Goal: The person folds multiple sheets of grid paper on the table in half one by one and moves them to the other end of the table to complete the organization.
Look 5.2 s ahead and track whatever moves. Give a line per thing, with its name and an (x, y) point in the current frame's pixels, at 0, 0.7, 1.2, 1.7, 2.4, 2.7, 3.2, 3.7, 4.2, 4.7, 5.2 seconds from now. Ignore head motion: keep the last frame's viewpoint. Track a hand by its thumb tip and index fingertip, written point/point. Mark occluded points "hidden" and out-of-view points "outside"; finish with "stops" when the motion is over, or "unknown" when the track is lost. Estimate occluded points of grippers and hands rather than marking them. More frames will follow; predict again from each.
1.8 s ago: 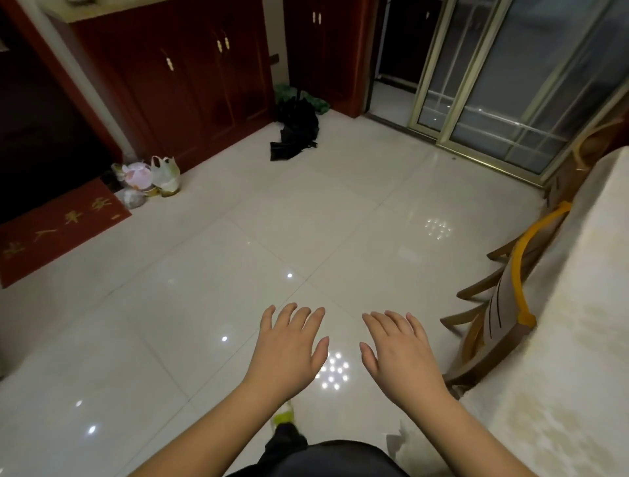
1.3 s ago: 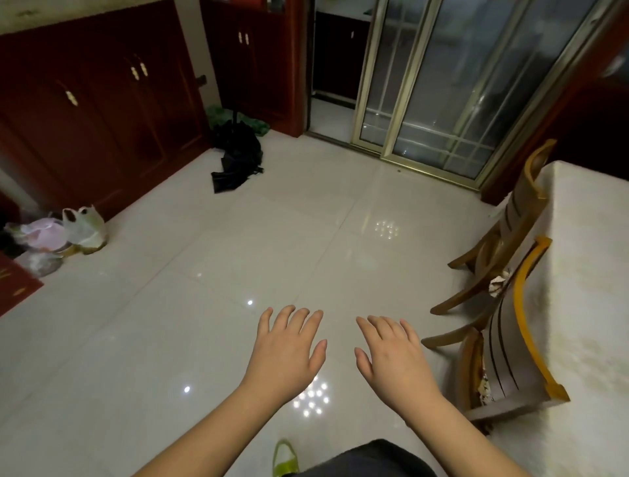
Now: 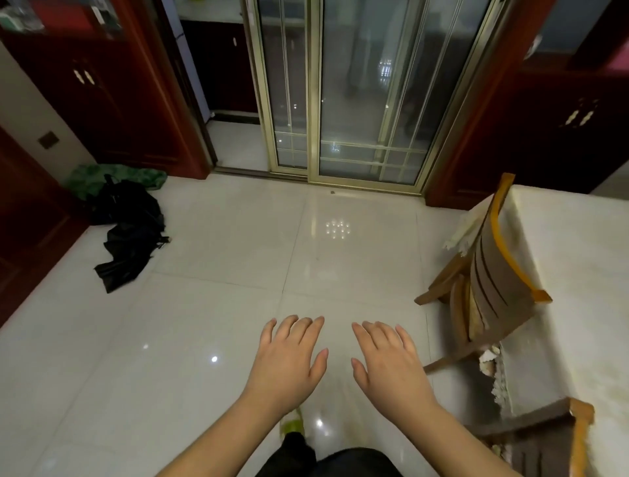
left hand: (324, 350)/(318, 325) (362, 210)/(359, 201) (409, 171)/(404, 168) (412, 122)/(410, 124) (456, 103)/(460, 103) (495, 92)/(499, 94) (553, 95)/(560, 98) (589, 93)/(599, 100) outside outside outside
right hand: (355, 359)/(359, 328) (388, 223)/(395, 213) (433, 172)/(438, 170) (431, 131)/(438, 132) (474, 112)/(482, 121) (503, 108)/(510, 116) (555, 114)/(565, 122) (592, 105)/(600, 118) outside outside outside

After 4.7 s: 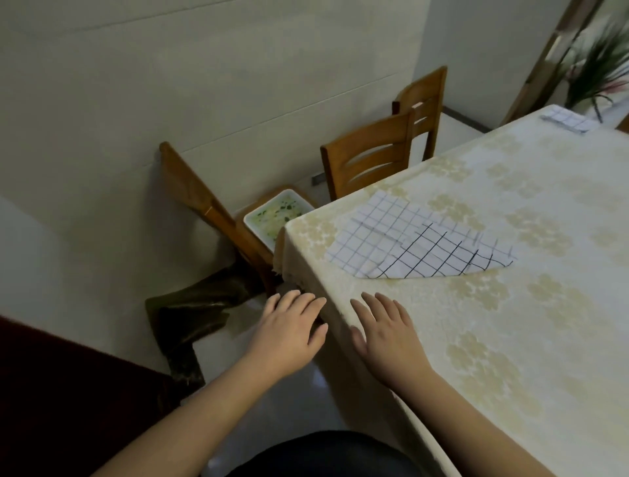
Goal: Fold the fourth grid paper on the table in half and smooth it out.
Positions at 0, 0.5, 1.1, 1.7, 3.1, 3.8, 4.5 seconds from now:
white grid paper with black lines: (409, 244) (409, 244) (409, 244) (407, 234) (431, 259) (426, 266) (420, 274)
left hand: (324, 324)/(320, 300) (319, 257)/(330, 247) (363, 232)/(373, 222) (374, 239)/(385, 228) (401, 261)/(408, 260) (416, 249)/(429, 247) (407, 255)/(420, 249)
right hand: (357, 329)/(359, 311) (351, 268)/(363, 265) (376, 247)/(385, 251) (394, 245)/(407, 243) (405, 273)/(430, 275) (440, 297)/(458, 308) (427, 266)/(443, 263)

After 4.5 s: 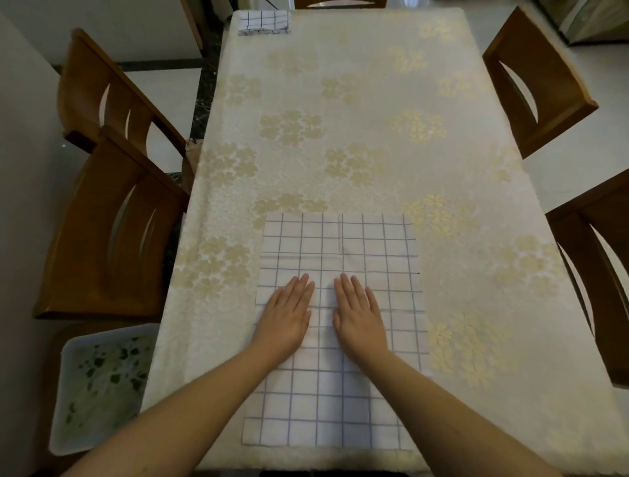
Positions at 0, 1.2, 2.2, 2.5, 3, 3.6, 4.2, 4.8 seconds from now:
white grid paper with black lines: (335, 317) (335, 322) (340, 316) (338, 316) (339, 316) (339, 323) (337, 326) (327, 298)
left hand: (306, 314)/(305, 288) (314, 265)/(312, 236) (309, 350)/(305, 314) (265, 364)/(256, 325) (284, 450)/(291, 413) (271, 451)/(278, 439) (259, 399)/(264, 398) (264, 287)/(261, 288)
right hand: (336, 308)/(340, 282) (341, 266)/(350, 239) (354, 351)/(364, 318) (390, 361)/(407, 330) (331, 444)/(344, 403) (337, 455)/(341, 418) (404, 410)/(400, 407) (394, 314)/(394, 313)

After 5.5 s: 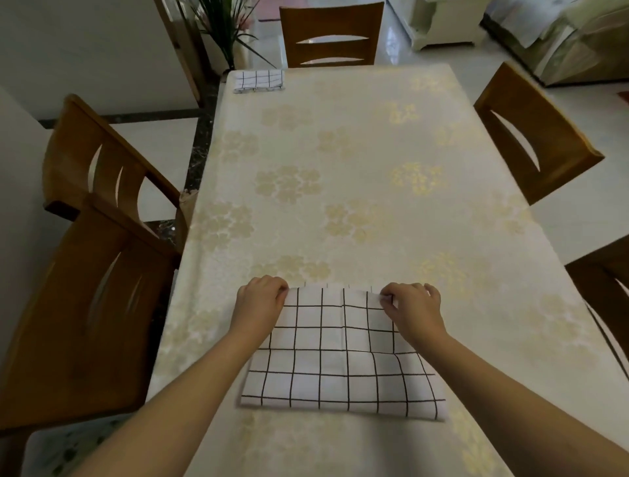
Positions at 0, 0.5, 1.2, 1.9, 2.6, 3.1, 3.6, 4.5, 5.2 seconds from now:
white grid paper with black lines: (341, 349) (342, 345) (345, 339) (344, 341) (344, 341) (345, 344) (344, 345) (352, 367) (380, 366)
left hand: (283, 288)/(285, 289) (285, 282)/(285, 282) (311, 314)/(317, 298) (312, 339)/(304, 304) (304, 352)/(290, 312) (307, 360)/(297, 320) (271, 404)/(272, 395) (273, 377)/(278, 367) (388, 426)/(406, 411)
right hand: (386, 294)/(382, 296) (387, 295)/(387, 296) (360, 325)/(363, 300) (380, 349)/(397, 316) (381, 347)/(395, 314) (384, 352)/(397, 317) (363, 407)/(366, 378) (341, 413)/(343, 381) (407, 336)/(410, 332)

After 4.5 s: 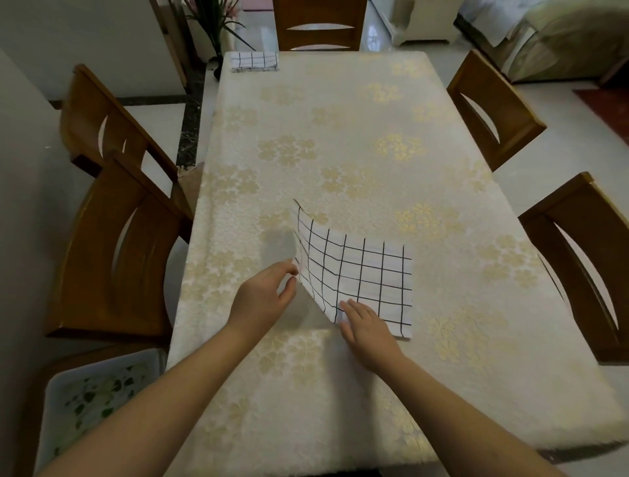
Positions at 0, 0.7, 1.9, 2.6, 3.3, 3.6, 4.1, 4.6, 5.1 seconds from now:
white grid paper with black lines: (351, 277) (372, 279) (371, 284) (373, 283) (373, 283) (373, 287) (367, 312) (369, 297) (362, 297)
left hand: (291, 279)/(294, 271) (380, 315)/(393, 303) (346, 301)/(341, 270) (352, 300)/(346, 263) (322, 325)/(331, 326) (334, 334)/(335, 332) (331, 348)/(329, 347) (341, 282)/(344, 282) (332, 266)/(332, 267)
right hand: (342, 319)/(342, 300) (393, 256)/(395, 258) (352, 280)/(357, 261) (389, 288)/(403, 264) (388, 339)/(382, 324) (386, 352)/(383, 332) (394, 360)/(392, 349) (397, 293)/(396, 290) (382, 274)/(381, 269)

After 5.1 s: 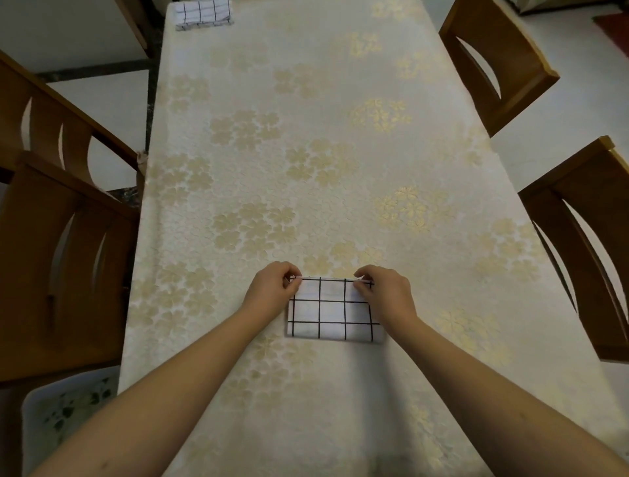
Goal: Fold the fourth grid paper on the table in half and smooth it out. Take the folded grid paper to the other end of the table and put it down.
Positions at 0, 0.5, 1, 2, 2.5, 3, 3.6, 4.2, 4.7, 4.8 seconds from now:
white grid paper with black lines: (334, 309) (332, 308) (337, 311) (336, 310) (339, 314) (338, 314) (329, 338) (317, 450) outside outside
left hand: (298, 275)/(299, 275) (314, 319)/(316, 291) (319, 326)/(324, 295) (305, 282)/(304, 270) (302, 282)/(306, 275) (306, 289)/(306, 287) (283, 310)/(292, 317) (251, 417)/(247, 388) outside/(321, 457) outside/(354, 476)
right hand: (357, 280)/(357, 273) (342, 302)/(340, 279) (335, 314)/(347, 286) (363, 288)/(368, 270) (379, 289)/(374, 287) (370, 304)/(370, 303) (366, 331)/(362, 321) (376, 456)/(391, 414) outside outside

